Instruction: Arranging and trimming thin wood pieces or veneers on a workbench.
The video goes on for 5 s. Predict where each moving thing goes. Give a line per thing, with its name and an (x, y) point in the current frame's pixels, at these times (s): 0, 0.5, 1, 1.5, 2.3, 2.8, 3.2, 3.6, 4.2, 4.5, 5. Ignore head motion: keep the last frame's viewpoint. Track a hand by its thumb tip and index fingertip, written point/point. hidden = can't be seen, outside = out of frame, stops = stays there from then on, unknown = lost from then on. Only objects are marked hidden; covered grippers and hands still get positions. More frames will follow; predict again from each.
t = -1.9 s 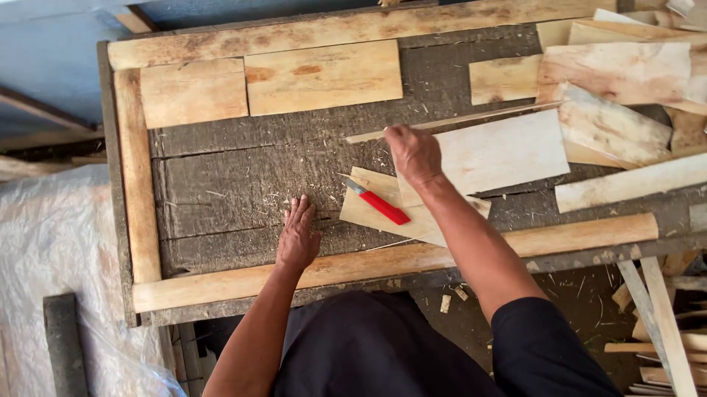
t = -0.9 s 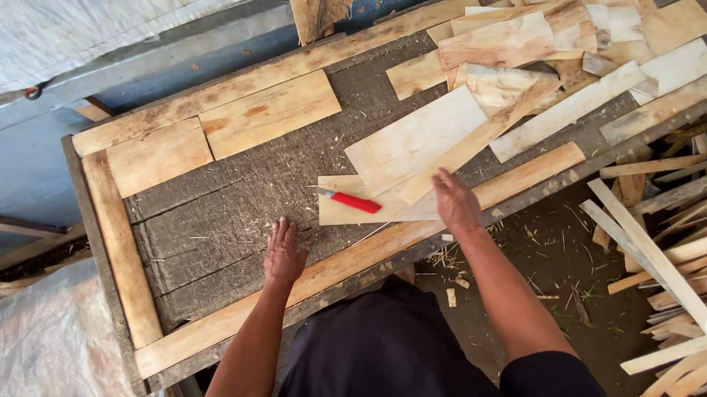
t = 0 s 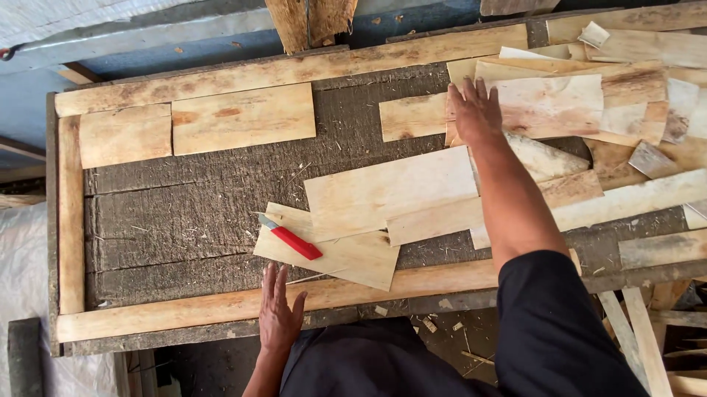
cracked reddish-brown veneer piece: (526, 107) (528, 147) (479, 160) stops
long dark-streaked veneer sheet: (418, 116) (418, 116) (418, 116) (506, 103) (457, 204) (430, 218) (423, 220) (498, 209) (399, 220) stops
pale rectangular veneer strip: hidden (575, 120) (575, 120) (575, 120) (575, 120) (542, 100) (430, 168) (347, 229) (88, 287) (54, 288) (63, 247)
left hand: (304, 293)/(283, 265) (308, 287)/(289, 258) (318, 282)/(299, 253) (318, 275)/(297, 247) (321, 242)/(322, 234) (291, 256)/(295, 253) (297, 252)/(300, 244) (276, 251)/(282, 244) (121, 291)/(120, 285) (87, 287)/(89, 282) (76, 265)/(78, 257)
right hand: (464, 106)/(453, 81) (480, 144)/(479, 149) (458, 121)/(445, 106) (466, 113)/(437, 76) (454, 143)/(446, 118) (499, 133)/(496, 68) (400, 211)/(373, 150) (331, 259)/(309, 205) (244, 270)/(233, 211) (226, 233)/(236, 216) (238, 200)/(241, 191)

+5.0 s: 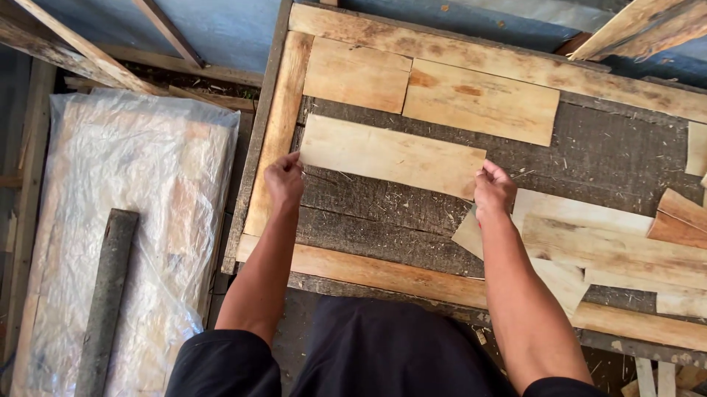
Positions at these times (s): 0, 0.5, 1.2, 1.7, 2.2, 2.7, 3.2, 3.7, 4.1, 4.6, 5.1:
red utility knife: (507, 232) (507, 232) (507, 232) (507, 232) (507, 232) (507, 232) (507, 232) (507, 232) (507, 232) (502, 238) (498, 169)
pale rectangular veneer strip: (392, 157) (385, 138) (388, 130) (388, 128) (387, 131) stops
left hand: (298, 162)/(298, 153) (297, 143)/(297, 141) (302, 138)/(302, 135) (304, 138)/(303, 138) (305, 140)/(303, 140) (305, 139)/(304, 139) (307, 139)/(306, 139) (307, 141)/(304, 140) (309, 144)/(307, 143) (395, 187)/(392, 183) (402, 167)/(397, 153)
right hand: (478, 169)/(482, 161) (467, 159)/(472, 154) (467, 157)/(475, 146) (470, 154)/(474, 145) (469, 156)/(473, 147) (471, 158)/(476, 148) (470, 155)/(477, 145) (478, 158)/(482, 146) (529, 209)/(532, 195) (505, 256)/(514, 242) (487, 178)/(495, 184)

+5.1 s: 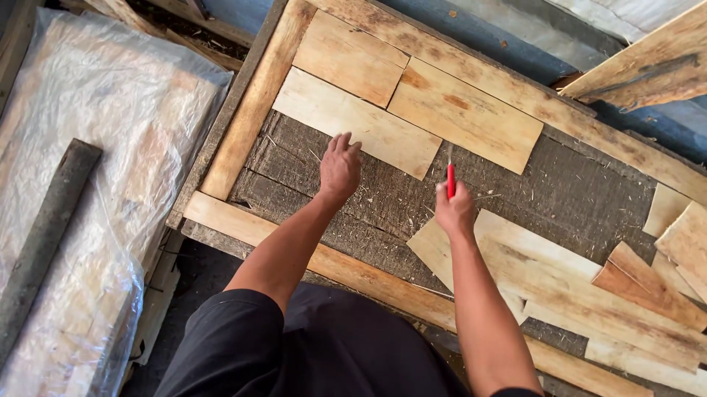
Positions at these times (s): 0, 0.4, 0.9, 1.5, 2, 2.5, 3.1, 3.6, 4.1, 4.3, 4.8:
red utility knife: (451, 180) (455, 153) (447, 188) (426, 212) (379, 201) (379, 200) (381, 202) (383, 209) (388, 226) (383, 211) (378, 200)
pale rectangular veneer strip: (357, 122) (356, 119) (357, 130) (377, 107) stops
left hand: (358, 157)/(357, 142) (358, 167)/(355, 139) (355, 167)/(333, 144) (368, 153)/(364, 137) (382, 175)/(386, 138) stops
right hand: (438, 186)/(445, 194) (441, 158)/(441, 156) (429, 188)/(434, 190) (413, 209)/(412, 205) (387, 221)/(386, 193) (386, 222)/(384, 195) (389, 227)/(387, 201) (393, 233)/(389, 208) (401, 248)/(391, 215) (399, 239)/(388, 211) (388, 222)/(386, 196)

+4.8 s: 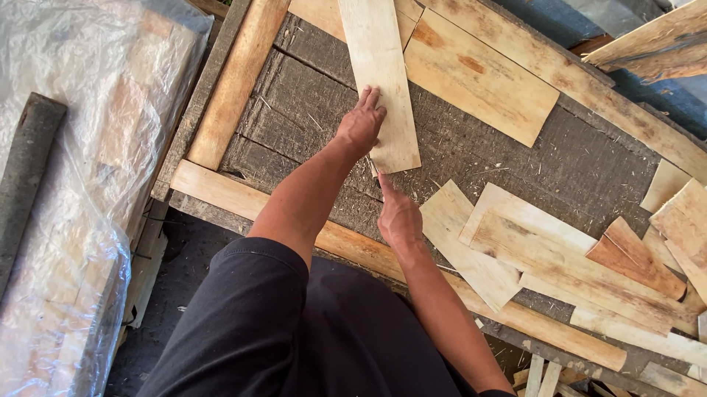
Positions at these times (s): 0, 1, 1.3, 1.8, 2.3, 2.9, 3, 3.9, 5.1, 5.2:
red utility knife: (377, 176) (382, 185) (383, 188) (413, 193) (376, 177) (376, 182) (376, 181) (487, 201) (479, 198) (479, 198)
pale rectangular veneer strip: (380, 74) (380, 72) (378, 74) (375, 72) (373, 68) (375, 71) (375, 71) (374, 78) (369, 102) (365, 97)
left hand: (376, 146)/(381, 111) (373, 144)/(380, 110) (374, 144)/(380, 110) (374, 143)/(380, 109) (372, 141)/(378, 105) (373, 141)/(377, 105) (372, 140)/(377, 105) (358, 163)/(358, 149) (298, 91)/(286, 86) (281, 82)/(260, 70)
right hand: (388, 198)/(385, 172) (392, 206)/(387, 180) (395, 209)/(389, 182) (415, 205)/(418, 196) (385, 206)/(379, 169) (385, 214)/(380, 177) (386, 217)/(381, 178) (458, 200)/(481, 174) (450, 137)/(462, 135) (447, 132)/(459, 129)

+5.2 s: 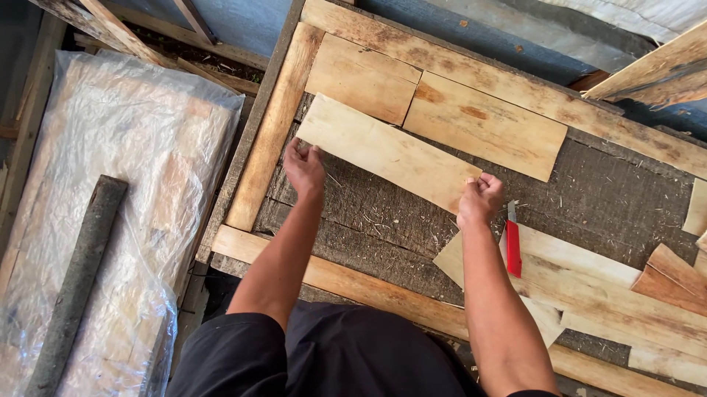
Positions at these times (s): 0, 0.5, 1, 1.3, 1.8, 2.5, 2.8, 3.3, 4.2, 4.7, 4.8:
red utility knife: (513, 243) (513, 243) (513, 243) (513, 243) (513, 243) (513, 243) (513, 243) (510, 233) (533, 276) (543, 280) (549, 279)
pale rectangular veneer strip: (390, 154) (376, 142) (375, 140) stops
left hand: (315, 148)/(297, 139) (289, 139)/(289, 122) (290, 138)/(295, 123) (286, 137)/(298, 125) (285, 136)/(297, 124) (287, 134)/(298, 128) (286, 132)/(299, 128) (324, 185)/(319, 164) (439, 271)/(432, 262) (442, 266)/(429, 255) (448, 269)/(437, 258)
right hand: (472, 179)/(483, 175) (455, 162)/(465, 158) (452, 166)/(460, 156) (453, 169)/(461, 160) (451, 169)/(459, 159) (451, 171)/(457, 160) (451, 171)/(459, 160) (507, 245)/(523, 231) (532, 302)/(554, 282) (547, 318)/(571, 275) (551, 319)/(575, 276)

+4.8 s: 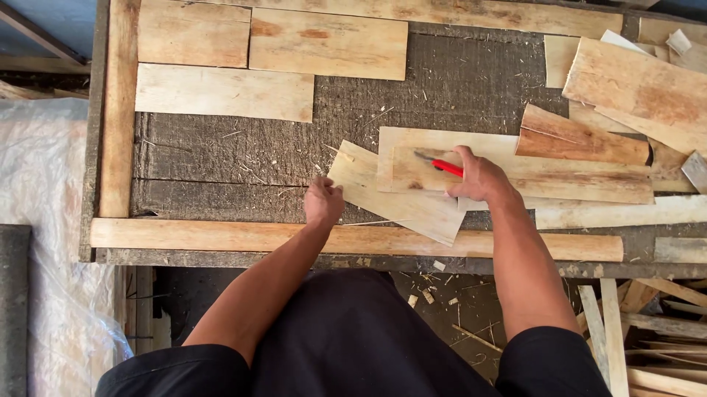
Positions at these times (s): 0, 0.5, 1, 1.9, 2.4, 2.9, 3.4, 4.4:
red utility knife: (444, 165) (456, 144) (484, 143) (477, 168) (429, 150) (340, 162) (324, 157) (321, 166)
long dark-streaked veneer sheet: (524, 176) (526, 164) (516, 114) stops
wide pale veneer sheet: (453, 140) (445, 180) (449, 157) (347, 145) (300, 170) (237, 185) (233, 174) (233, 178)
left hand: (340, 189)/(331, 184) (389, 185)/(386, 184) (384, 168)/(387, 167) (250, 175)/(255, 165) (189, 187)/(190, 180) (142, 180)/(138, 173) (131, 182)/(133, 170) (146, 193)/(136, 184)
right hand: (449, 199)/(458, 150) (449, 176)/(474, 125) (469, 153)/(482, 153) (464, 169)/(458, 160) (407, 156)/(407, 154) (321, 177)/(331, 167) (312, 170)/(320, 160) (310, 179)/(318, 169)

